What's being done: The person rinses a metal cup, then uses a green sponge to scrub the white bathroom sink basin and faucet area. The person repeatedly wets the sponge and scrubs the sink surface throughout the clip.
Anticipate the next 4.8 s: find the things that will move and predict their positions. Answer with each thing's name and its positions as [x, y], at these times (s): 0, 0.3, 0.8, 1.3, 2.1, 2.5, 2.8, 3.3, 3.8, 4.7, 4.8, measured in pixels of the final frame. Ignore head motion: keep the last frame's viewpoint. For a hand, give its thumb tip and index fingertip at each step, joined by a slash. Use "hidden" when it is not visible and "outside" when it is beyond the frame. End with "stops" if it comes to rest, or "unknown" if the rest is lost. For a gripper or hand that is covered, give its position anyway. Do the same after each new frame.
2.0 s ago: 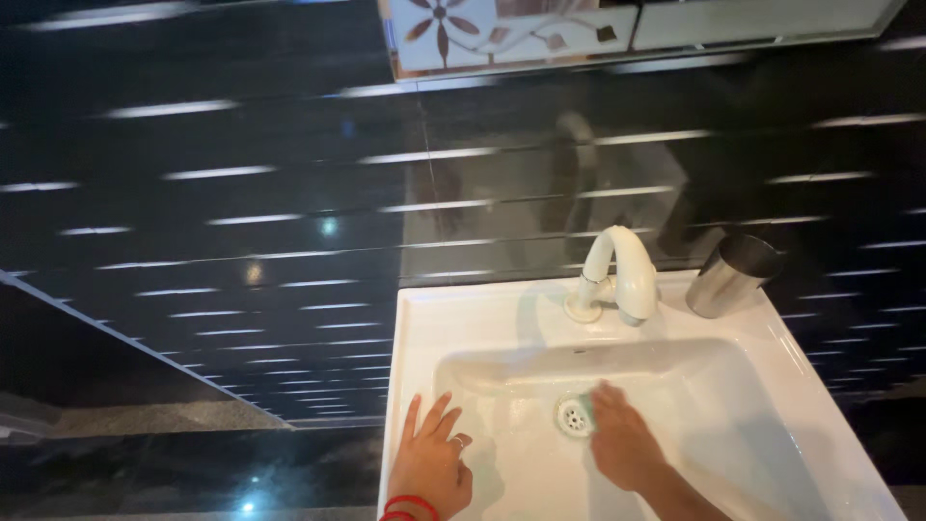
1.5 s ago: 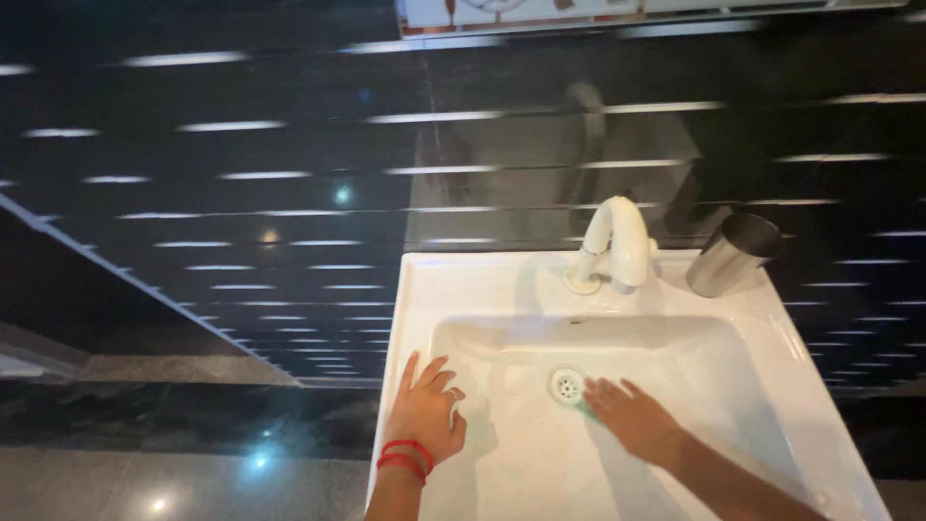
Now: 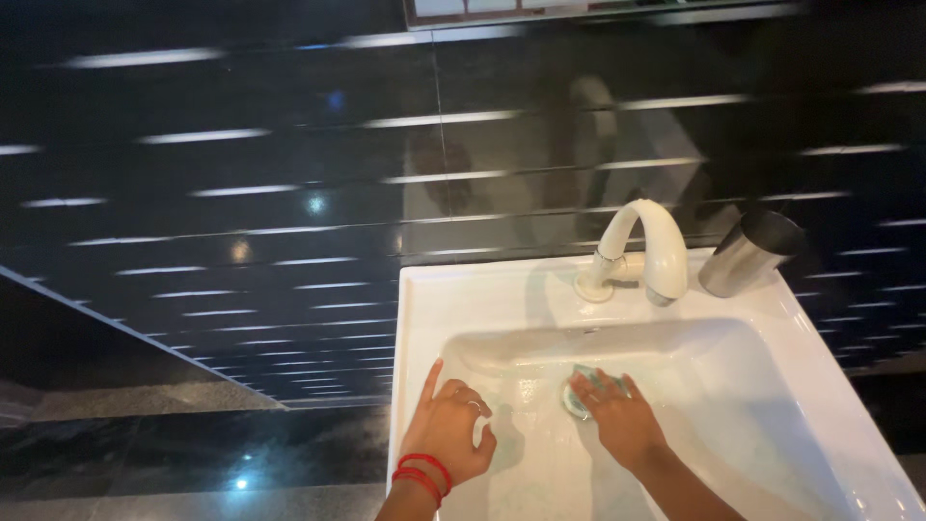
green sponge: [596, 385] [614, 410] [591, 408] [581, 403] [601, 391] [600, 415] [582, 401] [605, 389] [595, 383] [577, 404] [575, 396]
left hand: [487, 430]/[483, 423] [488, 426]/[484, 419] [486, 429]/[481, 422] [485, 428]/[482, 421] [487, 425]/[483, 415] [491, 412]/[484, 404] stops
right hand: [611, 413]/[572, 378] [604, 443]/[589, 406] [600, 442]/[571, 389] [583, 415]/[566, 366] [596, 408]/[587, 362] [584, 440]/[589, 391] [579, 430]/[573, 384] [598, 422]/[578, 383] [594, 389]/[590, 374] [585, 390]/[588, 380] [585, 386]/[591, 376]

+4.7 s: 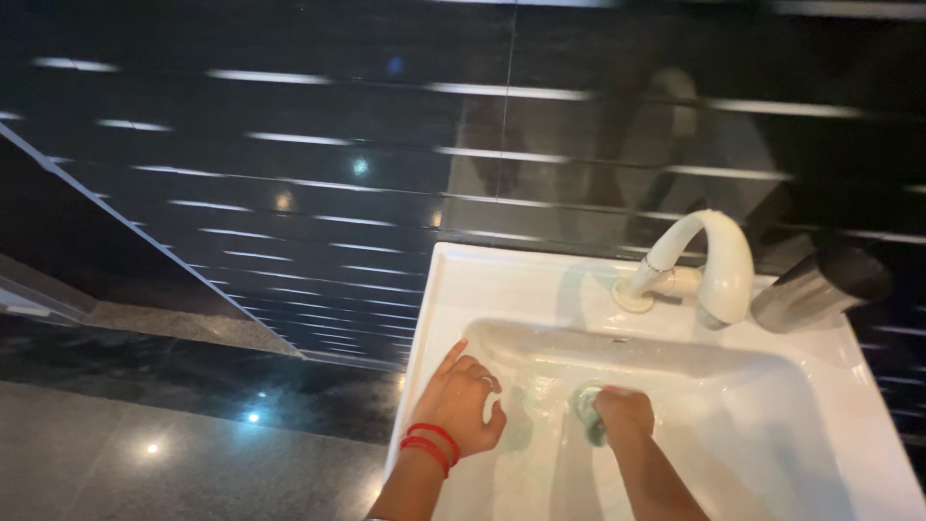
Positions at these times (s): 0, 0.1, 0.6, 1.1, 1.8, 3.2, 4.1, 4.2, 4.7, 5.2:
green sponge: [590, 412] [590, 404] [610, 383] [614, 400] [545, 455] [658, 458] [635, 486] [623, 486] [561, 489] [498, 492]
left hand: [498, 405]/[494, 398] [496, 405]/[492, 400] [496, 405]/[492, 400] [498, 406]/[492, 400] [499, 406]/[495, 396] [501, 412]/[500, 403] [498, 417]/[498, 409] [498, 416]/[500, 410] [497, 421]/[501, 416] [498, 408]/[503, 404]
right hand: [601, 400]/[605, 391] [602, 396]/[610, 388] [620, 419]/[596, 403] [619, 447]/[599, 383] [556, 488]/[542, 440] [632, 485]/[648, 433] [612, 488]/[654, 446] [553, 492]/[588, 447] outside/[701, 491] outside/[505, 477]

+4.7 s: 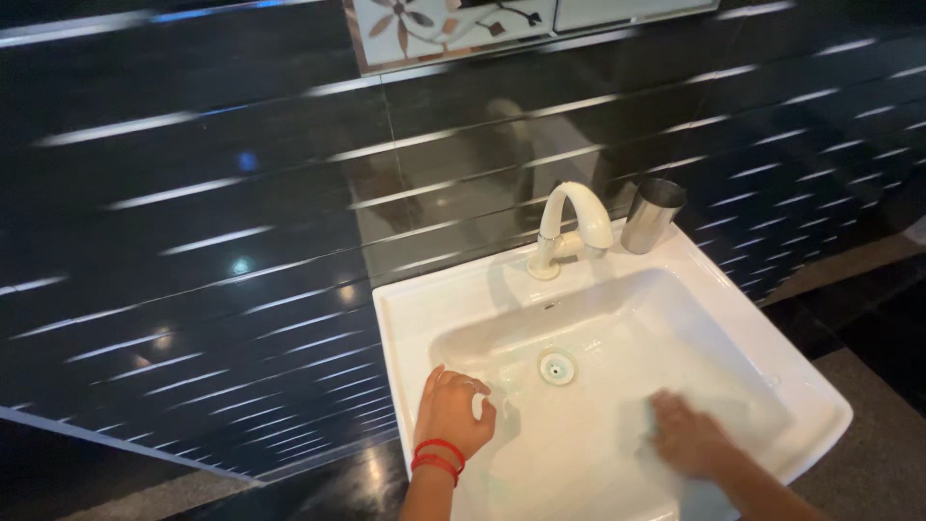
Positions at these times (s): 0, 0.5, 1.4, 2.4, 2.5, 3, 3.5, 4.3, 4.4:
green sponge: [555, 449] [507, 477] [453, 379] [509, 383] [503, 382] [467, 379] [414, 375] [407, 372] [402, 403]
left hand: [486, 401]/[487, 398] [482, 389]/[485, 386] [423, 382]/[441, 346] [426, 374]/[451, 354] [427, 375]/[451, 350] [429, 358]/[447, 343] [397, 345]/[424, 334] [388, 353]/[406, 341] [388, 352]/[408, 344]
right hand: [646, 439]/[650, 398] [518, 511]/[507, 463] [443, 408]/[461, 382] [487, 407]/[507, 375] [466, 381]/[495, 359] [467, 386]/[450, 390] [406, 432]/[407, 378] [387, 432]/[397, 376] [393, 470]/[393, 420]

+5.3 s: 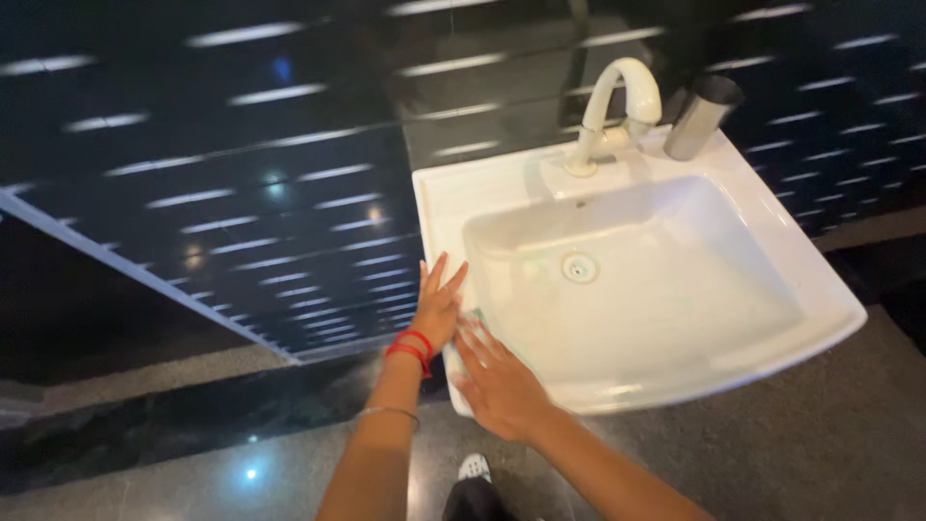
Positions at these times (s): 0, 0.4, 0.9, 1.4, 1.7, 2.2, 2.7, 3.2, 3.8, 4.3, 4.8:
green sponge: [473, 323] [518, 387] [476, 362] [467, 358] [535, 382] [480, 363] [515, 379] [604, 372] [616, 368] [512, 383] hidden
left hand: [458, 299]/[468, 267] [461, 309]/[471, 276] [475, 323]/[472, 274] [479, 322]/[477, 273] [478, 322]/[476, 276] [471, 321]/[469, 274] [464, 313]/[460, 273] [468, 314]/[456, 272] [467, 311]/[458, 271] [468, 305]/[458, 265] [471, 300]/[459, 263]
right hand: [458, 377]/[459, 329] [533, 420]/[509, 372] [468, 423]/[460, 364] [448, 415]/[452, 363] [545, 405]/[538, 370] [470, 402]/[479, 360] [515, 385]/[520, 370] [599, 372]/[602, 361] [620, 373]/[618, 365] [525, 402]/[518, 375] [588, 370]/[588, 364]

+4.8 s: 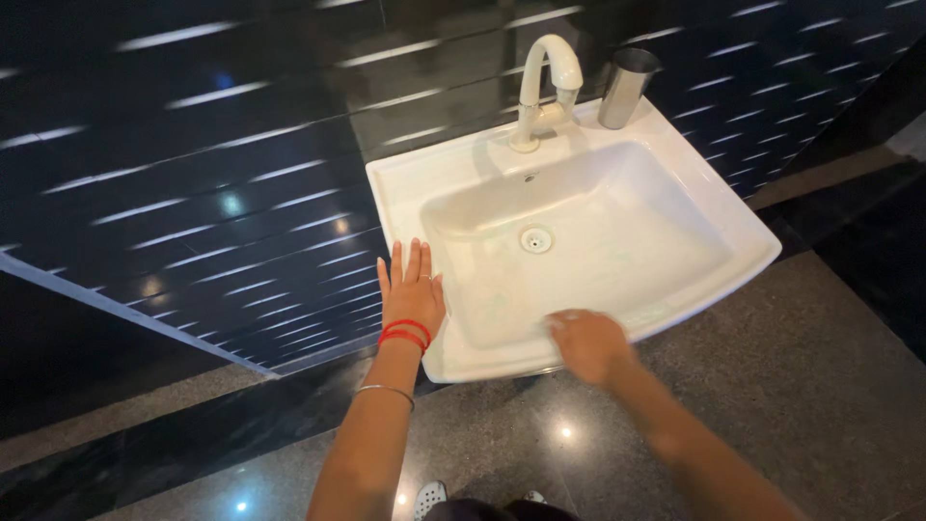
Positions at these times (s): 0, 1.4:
left hand: [437, 277]/[421, 245] [376, 225]/[381, 197]
right hand: [552, 325]/[552, 322] [397, 250]/[415, 218]

